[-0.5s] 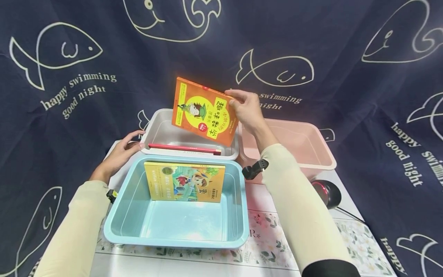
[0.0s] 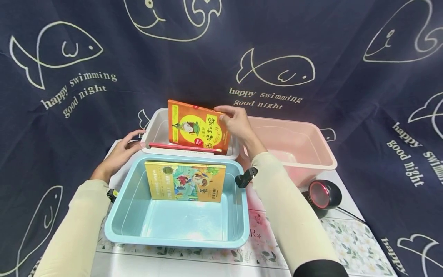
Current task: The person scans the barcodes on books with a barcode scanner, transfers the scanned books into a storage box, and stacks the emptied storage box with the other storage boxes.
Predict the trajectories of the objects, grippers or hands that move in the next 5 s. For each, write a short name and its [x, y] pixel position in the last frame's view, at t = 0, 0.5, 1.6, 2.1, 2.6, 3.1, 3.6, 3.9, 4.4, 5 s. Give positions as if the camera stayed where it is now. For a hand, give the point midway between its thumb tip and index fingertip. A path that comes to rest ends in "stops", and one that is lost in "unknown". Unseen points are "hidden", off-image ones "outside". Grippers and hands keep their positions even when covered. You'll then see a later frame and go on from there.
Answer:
orange book: [198, 128] [184, 139] [182, 145] stops
right hand: [221, 113] [207, 133] [206, 141] [217, 141] [226, 162] [219, 167] [208, 173] [205, 174] [204, 174] [211, 164]

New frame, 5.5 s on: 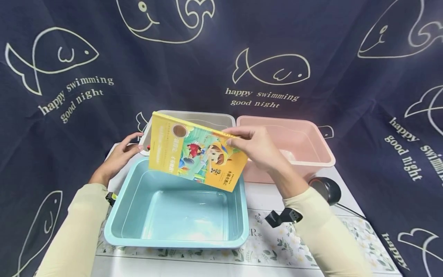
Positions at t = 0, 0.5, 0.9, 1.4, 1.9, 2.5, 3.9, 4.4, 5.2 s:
yellow picture book: [198, 152] [224, 139] [254, 144] [286, 163] [302, 183] [286, 215] [305, 191] [296, 157] [248, 116]
right hand: [229, 139] [259, 126] [291, 135] [327, 160] [344, 181] [317, 214] [349, 189] [339, 150] [282, 103]

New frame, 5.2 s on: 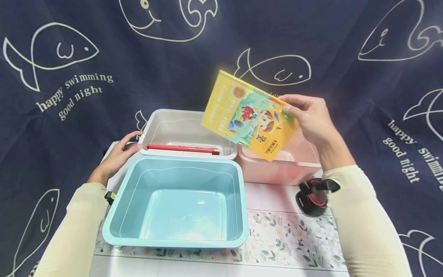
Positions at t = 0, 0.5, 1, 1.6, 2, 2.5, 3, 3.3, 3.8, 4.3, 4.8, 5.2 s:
yellow picture book: [250, 116] [217, 107] [199, 112] [187, 130] [178, 140] [173, 143] [177, 143] [184, 147] stops
left hand: [143, 138] [144, 138] [145, 138] [144, 138] [144, 138] [144, 138] [144, 138] [144, 138] [136, 142] [121, 172] [121, 195] [121, 197]
right hand: [284, 103] [245, 92] [224, 99] [210, 120] [202, 135] [201, 144] [205, 146] [205, 146] [211, 133] [232, 156] [250, 190] [247, 203]

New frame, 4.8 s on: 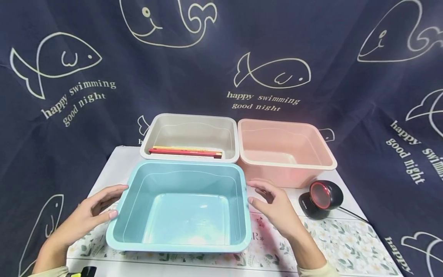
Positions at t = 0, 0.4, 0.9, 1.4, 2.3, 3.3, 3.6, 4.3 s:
light blue plastic storage box: [181, 207] [181, 207] [181, 207] [188, 209] [226, 173] [276, 131] [285, 125] [299, 123]
left hand: [124, 199] [124, 201] [125, 201] [128, 203] [142, 169] [211, 114] [225, 108] [244, 101]
right hand: [252, 192] [249, 205] [249, 208] [258, 206] [319, 169] [349, 119] [354, 113] [363, 111]

